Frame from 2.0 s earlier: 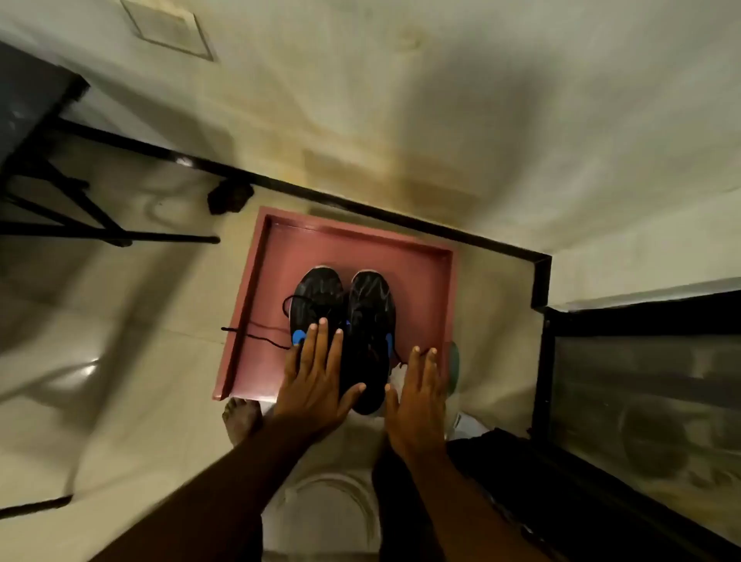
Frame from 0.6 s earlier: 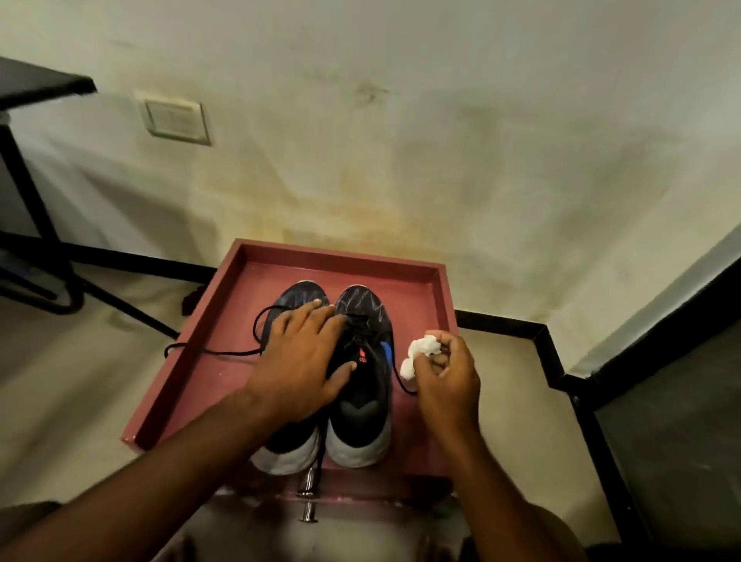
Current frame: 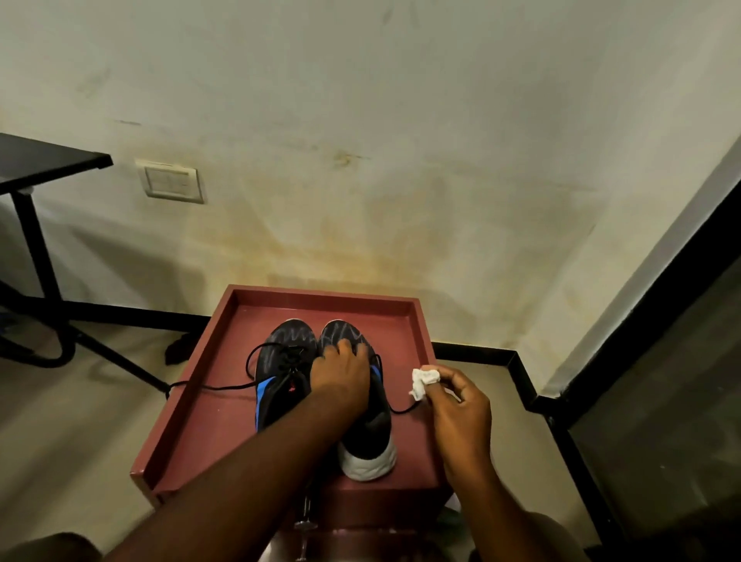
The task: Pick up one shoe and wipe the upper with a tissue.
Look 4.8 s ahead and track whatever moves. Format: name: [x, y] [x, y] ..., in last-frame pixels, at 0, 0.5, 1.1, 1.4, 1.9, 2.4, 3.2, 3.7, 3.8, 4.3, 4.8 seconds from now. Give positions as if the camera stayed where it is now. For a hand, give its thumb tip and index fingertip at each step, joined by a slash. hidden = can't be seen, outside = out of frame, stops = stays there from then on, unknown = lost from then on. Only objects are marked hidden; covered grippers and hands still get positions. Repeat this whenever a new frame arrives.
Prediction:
black sneaker with blue logo: [359, 400] [364, 353] [401, 356] [387, 359] [278, 355] [237, 348] [316, 436] [307, 438] [305, 439] [294, 443] [292, 452]
crumpled white tissue: [424, 382] [431, 382] [411, 425] [383, 432] [418, 376] [274, 531] [449, 372] [371, 420] [370, 420] [363, 417] [361, 437]
left hand: [356, 386]/[353, 347] [357, 345]/[377, 325] [357, 374]/[337, 356] [356, 355]/[370, 379] [270, 346]/[255, 363] [216, 341]/[214, 346] [312, 420]/[299, 434] [314, 434]/[271, 408] [325, 460]/[292, 393] [349, 479]/[315, 393] [350, 488]/[325, 413]
right hand: [426, 381]/[424, 370] [431, 386]/[426, 375] [402, 378]/[402, 368] [374, 396]/[376, 379] [417, 381]/[420, 360] [288, 506]/[271, 496] [452, 365]/[449, 369] [383, 426]/[373, 414] [375, 428]/[370, 416] [366, 422]/[361, 416] [364, 442]/[358, 433]

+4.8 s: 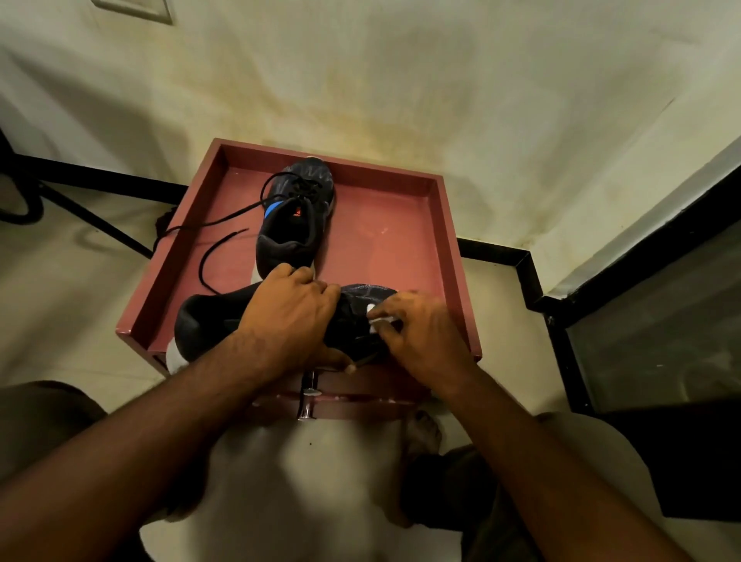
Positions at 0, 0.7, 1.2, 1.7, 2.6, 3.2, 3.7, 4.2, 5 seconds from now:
black sneaker with blue logo: [295, 327] [294, 325] [295, 326] [296, 326] [296, 325] [300, 329] [302, 325] [313, 319] [310, 326]
crumpled white tissue: [373, 315] [363, 323] [383, 305] [397, 305] [324, 344] [381, 315] [386, 313] [426, 279] [361, 278]
left hand: [360, 363]/[333, 289] [360, 360]/[333, 302] [363, 357]/[331, 299] [363, 357]/[330, 295] [313, 368]/[315, 289] [314, 371]/[322, 294] [325, 366]/[311, 280] [332, 362]/[325, 313] [341, 333]/[323, 280]
right hand: [375, 321]/[369, 312] [367, 327]/[355, 320] [386, 309]/[376, 301] [399, 305]/[391, 298] [338, 365]/[332, 362] [384, 318]/[374, 312] [391, 317]/[384, 313] [425, 280]/[425, 274] [373, 288]/[367, 282]

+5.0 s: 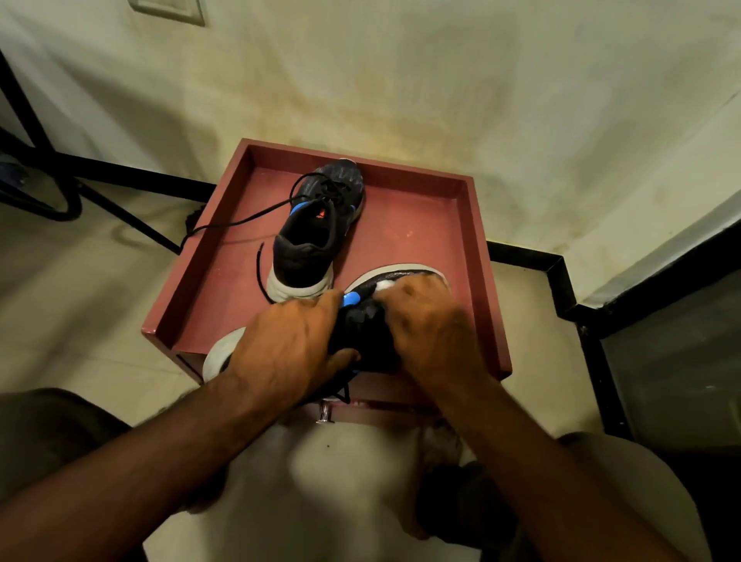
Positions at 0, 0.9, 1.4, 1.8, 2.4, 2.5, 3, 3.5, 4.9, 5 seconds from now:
black sneaker with blue logo: [330, 334] [333, 334] [332, 332] [335, 332] [336, 332] [336, 330] [323, 333] [354, 302] [356, 312] [356, 312]
crumpled white tissue: [384, 285] [349, 277] [372, 266] [391, 274] [396, 283] [422, 281] [419, 300] [454, 275] [404, 283] [398, 285]
left hand: [362, 342]/[345, 286] [353, 337]/[336, 280] [362, 344]/[348, 286] [367, 339]/[352, 280] [366, 335]/[350, 277] [367, 334]/[351, 276] [309, 357]/[347, 291] [352, 334]/[366, 290] [342, 315]/[383, 278] [339, 314]/[382, 274]
right hand: [397, 297]/[390, 290] [361, 303]/[352, 288] [372, 297]/[361, 288] [392, 300]/[381, 299] [415, 285]/[404, 289] [444, 280]/[433, 283] [421, 297]/[419, 296] [462, 272]/[466, 262] [418, 288]/[406, 277] [413, 294]/[398, 283]

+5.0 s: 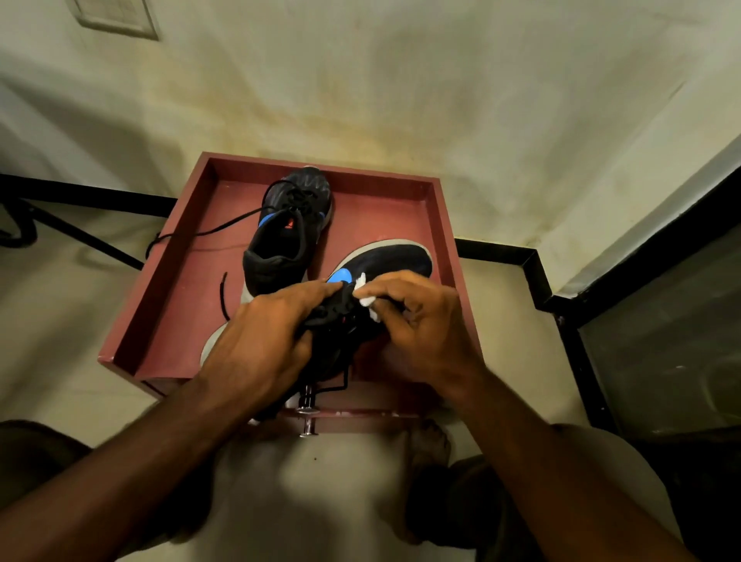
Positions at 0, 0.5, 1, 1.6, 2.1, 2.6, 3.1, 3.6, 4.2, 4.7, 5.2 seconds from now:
black sneaker with blue logo: [322, 321] [322, 325] [321, 331] [321, 332] [330, 329] [326, 330] [329, 329] [334, 331] [332, 344] [342, 342] [332, 344]
crumpled white tissue: [364, 291] [387, 274] [350, 287] [353, 294] [405, 266] [357, 291] [389, 279] [408, 264] [364, 280] [382, 259] [348, 277]
left hand: [304, 325]/[346, 281] [310, 334]/[348, 284] [308, 335]/[354, 289] [305, 328]/[349, 288] [306, 328]/[350, 283] [307, 329]/[352, 286] [307, 333]/[351, 287] [334, 359]/[360, 303] [323, 365]/[331, 297] [325, 375]/[327, 306] [338, 373]/[322, 313]
right hand: [379, 298]/[363, 289] [399, 275]/[387, 262] [358, 300]/[353, 290] [361, 304]/[376, 289] [415, 269]/[421, 256] [365, 300]/[382, 281] [399, 278]/[408, 265] [420, 263]/[422, 253] [389, 285]/[375, 274] [405, 285]/[384, 274] [357, 296]/[347, 288]

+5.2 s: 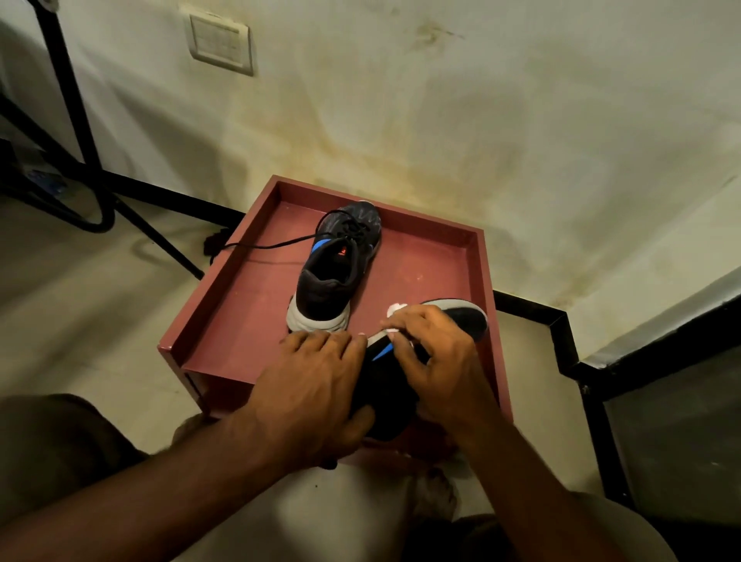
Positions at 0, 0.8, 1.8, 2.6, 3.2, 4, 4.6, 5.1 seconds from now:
black sneaker with blue logo: [373, 373] [373, 356] [391, 357] [377, 361] [388, 355] [386, 363] stops
crumpled white tissue: [396, 312] [443, 300] [436, 317] [421, 310] [323, 493] [390, 320] [427, 303] [423, 311]
left hand: [376, 402]/[365, 342] [368, 397]/[327, 336] [355, 360]/[363, 325] [344, 352]/[334, 353] [338, 344]/[355, 333] [321, 365]/[348, 334] [332, 360]/[351, 331] [331, 364]/[349, 334]
right hand: [402, 331]/[393, 322] [444, 317]/[444, 306] [447, 334]/[442, 307] [421, 323]/[415, 311] [340, 480]/[319, 473] [411, 331]/[396, 324] [462, 327]/[444, 309] [448, 332]/[433, 316]

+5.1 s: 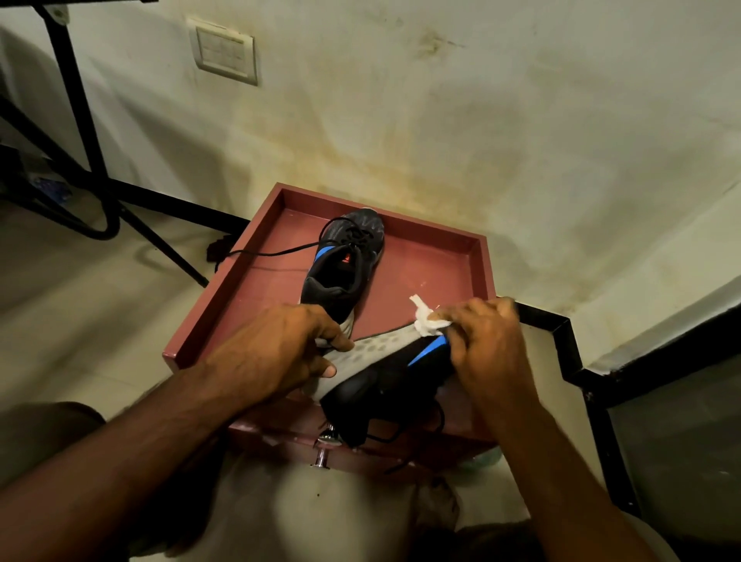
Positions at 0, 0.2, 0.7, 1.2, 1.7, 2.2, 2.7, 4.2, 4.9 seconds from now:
black sneaker with blue logo: [396, 371] [400, 365] [403, 366] [397, 364] [398, 365] [394, 362] [386, 356] [402, 332] [399, 329]
crumpled white tissue: [427, 319] [346, 385] [342, 389] [383, 347] [375, 371] [407, 355] [409, 337] [489, 306] [432, 333]
left hand: [336, 372]/[355, 341] [330, 370]/[354, 343] [329, 368]/[353, 343] [365, 369]/[382, 358] [371, 393]/[387, 348] [388, 406]/[381, 335] [382, 394]/[376, 335] [385, 414]/[401, 379] [382, 313]/[384, 328]
right hand: [453, 340]/[438, 323] [363, 393]/[346, 387] [357, 404]/[340, 396] [385, 372]/[389, 363] [385, 372]/[380, 358] [415, 360]/[413, 353] [413, 348]/[407, 338] [505, 312]/[508, 293] [437, 324]/[431, 319]

